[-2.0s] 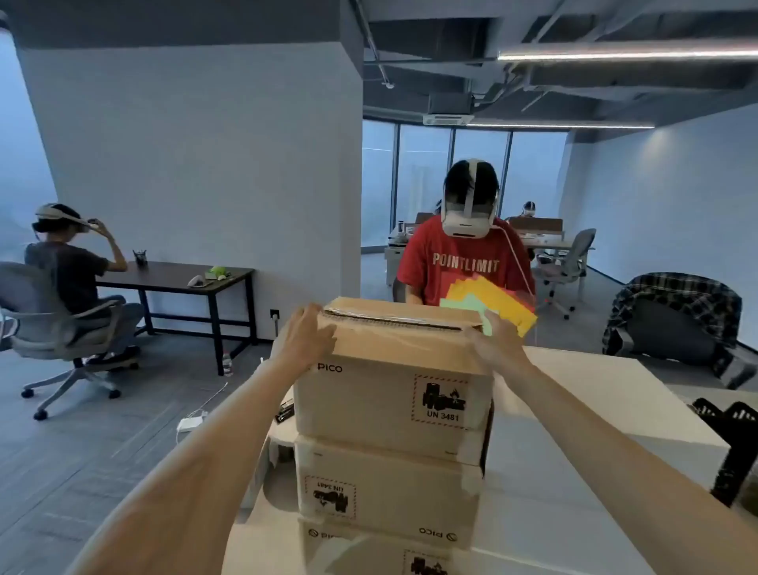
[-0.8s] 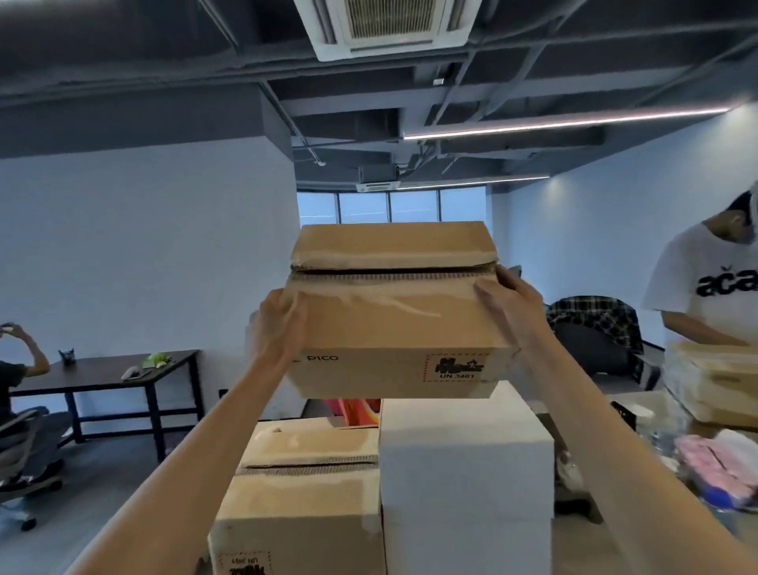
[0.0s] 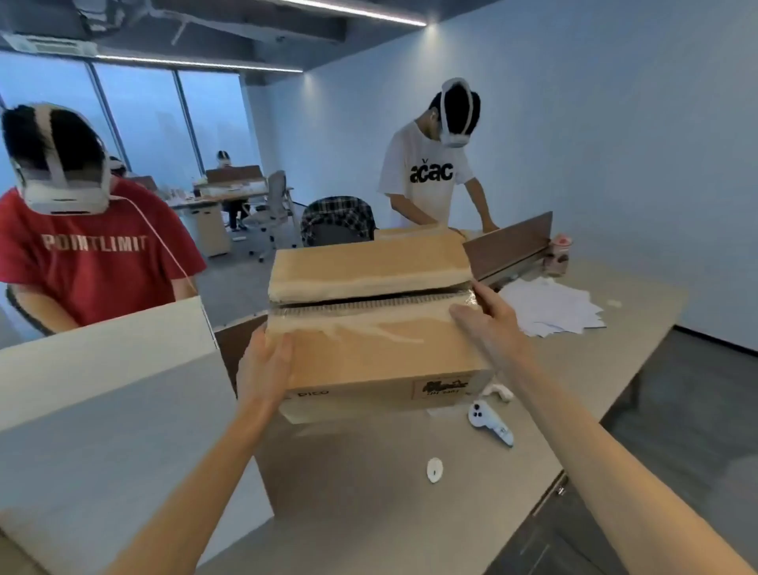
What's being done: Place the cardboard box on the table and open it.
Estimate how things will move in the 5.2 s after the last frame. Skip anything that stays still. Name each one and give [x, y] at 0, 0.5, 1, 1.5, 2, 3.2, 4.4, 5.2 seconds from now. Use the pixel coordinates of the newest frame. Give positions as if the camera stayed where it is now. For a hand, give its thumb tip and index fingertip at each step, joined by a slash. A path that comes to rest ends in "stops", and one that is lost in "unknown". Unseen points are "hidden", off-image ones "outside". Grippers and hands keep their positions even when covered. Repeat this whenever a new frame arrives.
brown PICO cardboard box: [373, 326] [376, 467] [383, 530] [395, 537] [406, 552] [400, 552] [388, 553] [385, 552]
left hand: [288, 330]/[283, 322] [299, 487]/[294, 477] [326, 573]/[303, 566] outside outside [368, 546]/[323, 489] [346, 509]/[341, 467] outside
right hand: [454, 304]/[461, 277] [419, 433]/[429, 406] [450, 482]/[444, 453] [481, 464]/[476, 472] [498, 568]/[469, 553] [401, 482]/[405, 428] [420, 544]/[398, 470] [472, 470]/[458, 451]

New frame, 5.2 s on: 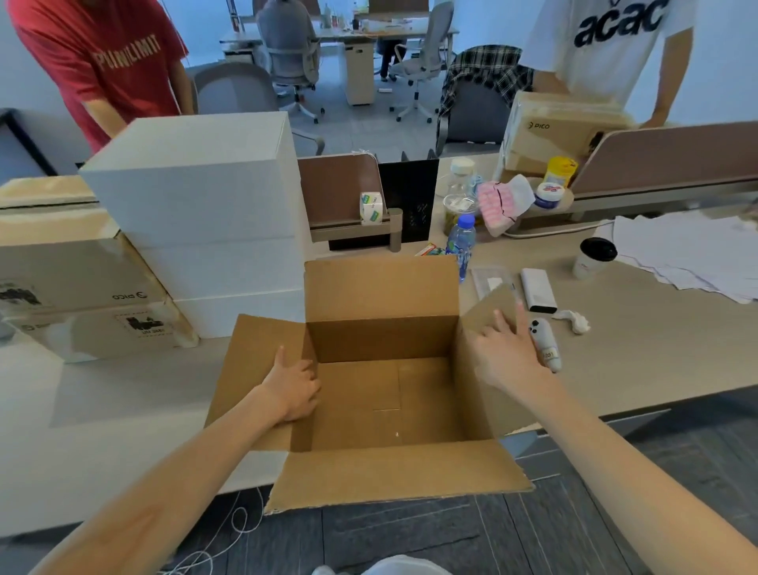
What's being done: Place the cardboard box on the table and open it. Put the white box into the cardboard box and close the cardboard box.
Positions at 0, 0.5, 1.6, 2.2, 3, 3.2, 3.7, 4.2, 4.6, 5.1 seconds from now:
white box: [199, 178] [199, 178] [199, 178] [193, 172] [164, 138] [198, 148] [373, 281] [404, 343] [396, 349] [384, 366]
left hand: [318, 398]/[317, 382] [330, 409]/[327, 410] [129, 170]/[142, 154] [132, 151]/[143, 160] [78, 137]/[92, 123] [103, 157]/[122, 126] [265, 296]/[270, 251] [310, 350]/[317, 315] [306, 359]/[313, 327] [308, 374]/[313, 341]
right hand: [477, 361]/[475, 342] [474, 386]/[472, 349] [257, 161]/[276, 131] [248, 135]/[266, 144] [257, 122]/[267, 128] [305, 136]/[309, 143] [456, 252]/[444, 241] [477, 318]/[469, 314] [470, 329]/[461, 320] [444, 341]/[444, 342]

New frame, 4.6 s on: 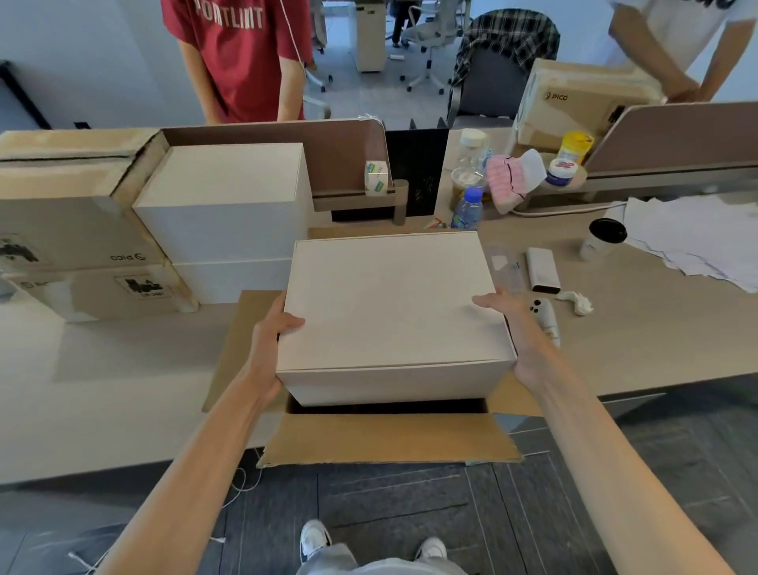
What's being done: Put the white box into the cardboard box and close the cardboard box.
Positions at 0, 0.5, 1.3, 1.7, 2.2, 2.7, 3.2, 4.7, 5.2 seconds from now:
brown PICO cardboard box: [388, 421] [388, 421] [380, 362] [381, 360] [379, 359] [378, 357] [379, 349] [385, 363] [384, 365]
white box: [394, 318] [382, 335] [379, 353] [379, 353] [379, 353] [379, 353] [379, 353] hidden hidden
left hand: [304, 325]/[312, 294] [305, 340]/[312, 309] [265, 338]/[262, 317] [237, 315]/[220, 295] [356, 356]/[368, 349] [381, 451]/[389, 426] [374, 410]/[370, 407] [301, 278]/[318, 314] [360, 335]/[357, 314]
right hand: [472, 300]/[463, 293] [444, 313]/[444, 315] [491, 326]/[506, 320] [513, 330]/[525, 316] [420, 397]/[411, 362] [421, 448]/[403, 412] [419, 428]/[406, 407] [445, 273]/[440, 275] [407, 328]/[411, 312]

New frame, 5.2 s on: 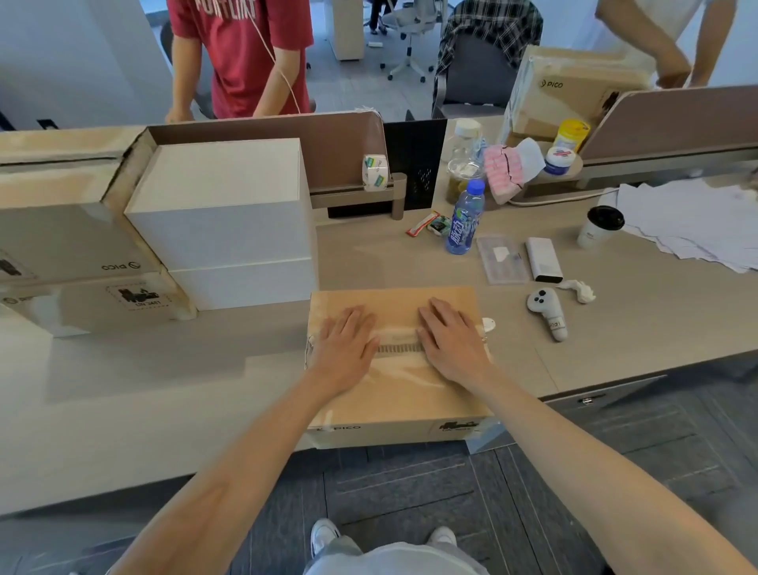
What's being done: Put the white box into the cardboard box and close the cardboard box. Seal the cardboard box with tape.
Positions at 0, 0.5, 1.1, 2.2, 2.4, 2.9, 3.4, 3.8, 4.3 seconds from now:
brown PICO cardboard box: [398, 365] [399, 363] [390, 340] [397, 329] stops
roll of clear tape: [375, 171] [375, 171] [375, 171] [377, 172] [378, 173] [381, 173] [386, 160] [426, 186] [404, 243]
left hand: [375, 337]/[369, 315] [373, 331]/[370, 305] [373, 296]/[368, 273] [366, 181]/[372, 177] [354, 159]/[362, 160] [361, 115]/[361, 116] [380, 95]/[382, 97] [383, 133]/[381, 134] [330, 225]/[320, 222]
right hand: [422, 327]/[424, 310] [417, 317]/[419, 293] [415, 281]/[412, 269] [383, 153]/[389, 155] [382, 153]/[380, 156] [384, 154]/[381, 156] [396, 141]/[390, 146] [423, 161]/[425, 159] [389, 214]/[385, 204]

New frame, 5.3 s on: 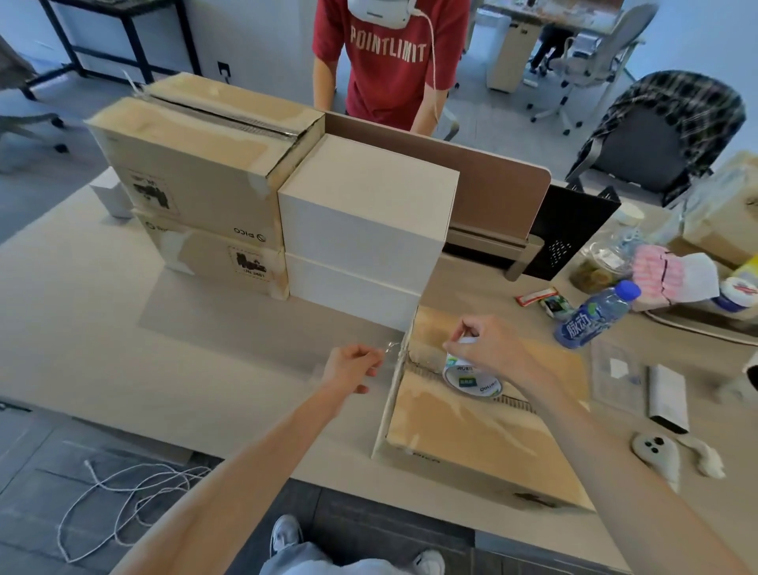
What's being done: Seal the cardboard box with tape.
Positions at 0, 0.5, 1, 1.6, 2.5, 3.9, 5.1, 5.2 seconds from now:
roll of clear tape: [471, 375] [469, 374] [469, 373] [469, 375] [469, 375] [548, 391] [628, 424] [628, 424]
left hand: [381, 351]/[380, 356] [382, 356]/[379, 365] [377, 347]/[376, 358] [380, 361]/[380, 369] [392, 377]/[379, 365] [457, 386]/[437, 330] stops
right hand: [444, 346]/[454, 348] [441, 346]/[449, 347] [442, 346]/[450, 348] [442, 347]/[451, 349] [445, 345]/[451, 348] [533, 354]/[562, 379] [612, 387]/[655, 404] [612, 389]/[655, 404]

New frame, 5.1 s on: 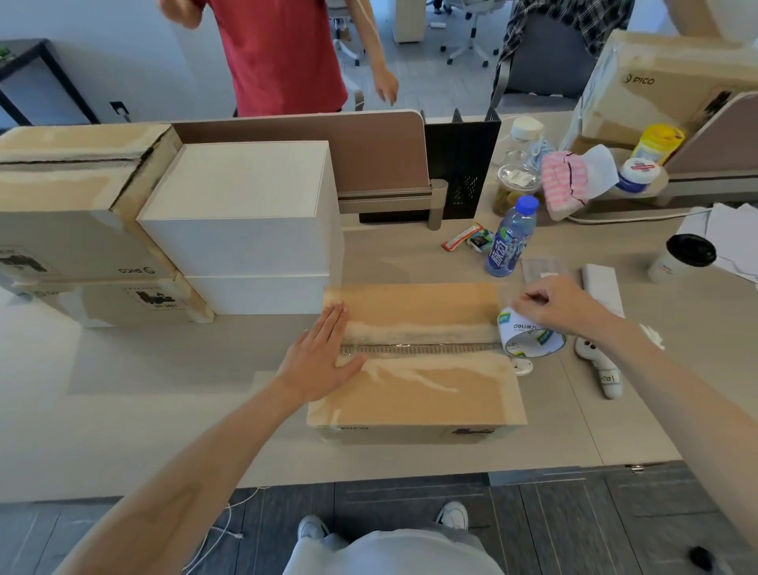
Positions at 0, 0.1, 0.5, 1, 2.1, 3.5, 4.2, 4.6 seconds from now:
roll of clear tape: [531, 333] [530, 333] [530, 334] [534, 334] [539, 349] [525, 352] [538, 364] [535, 396]
left hand: [364, 353]/[342, 305] [364, 353]/[343, 305] [364, 353]/[342, 304] [365, 353]/[342, 304] [366, 354]/[343, 307] [511, 340]/[501, 304] [521, 341]/[493, 291] [520, 369]/[508, 314]
right hand: [513, 304]/[546, 307] [512, 305]/[545, 307] [509, 308]/[542, 310] [516, 311]/[543, 317] [515, 326]/[546, 334] [517, 331]/[528, 346] [536, 333]/[556, 364] [530, 362]/[557, 395]

